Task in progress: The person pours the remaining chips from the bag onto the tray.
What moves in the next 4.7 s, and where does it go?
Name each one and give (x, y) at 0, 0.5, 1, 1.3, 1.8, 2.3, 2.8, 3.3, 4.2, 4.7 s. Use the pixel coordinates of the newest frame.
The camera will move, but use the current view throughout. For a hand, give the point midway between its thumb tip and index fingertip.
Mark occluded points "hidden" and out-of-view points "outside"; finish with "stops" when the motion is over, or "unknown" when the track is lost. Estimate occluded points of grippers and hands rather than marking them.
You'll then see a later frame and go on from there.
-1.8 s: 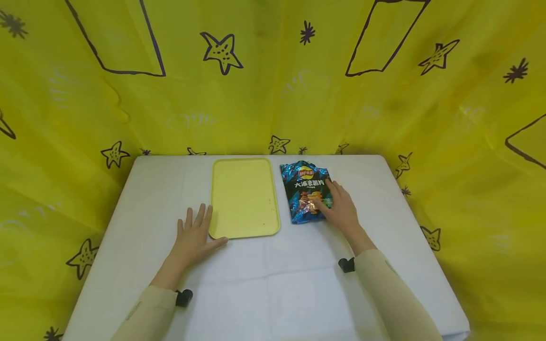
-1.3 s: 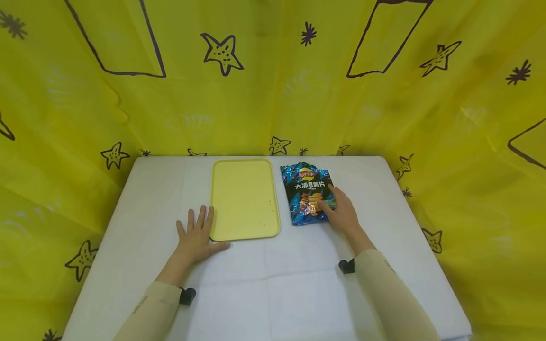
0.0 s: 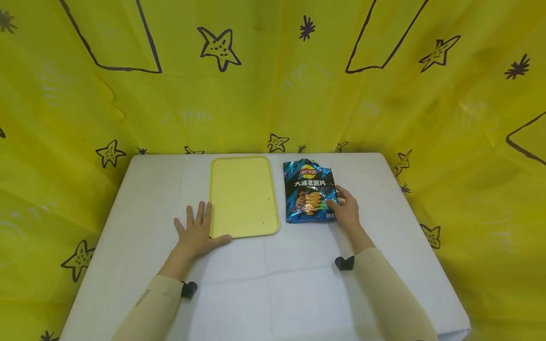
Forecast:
blue chip bag: (310, 191) (308, 191) (307, 189) (305, 186) (297, 181) (287, 179) (278, 183) (273, 183) (270, 180) (266, 179)
right hand: (337, 192) (336, 187) (334, 182) (333, 181) (325, 178) (315, 176) (304, 174) (292, 169) (283, 160) (277, 159)

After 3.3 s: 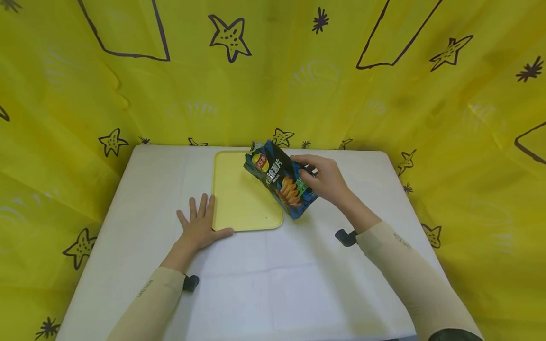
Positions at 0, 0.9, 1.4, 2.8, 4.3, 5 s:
right hand: (300, 164) (291, 156) (285, 154) (276, 156) (274, 160) (274, 163)

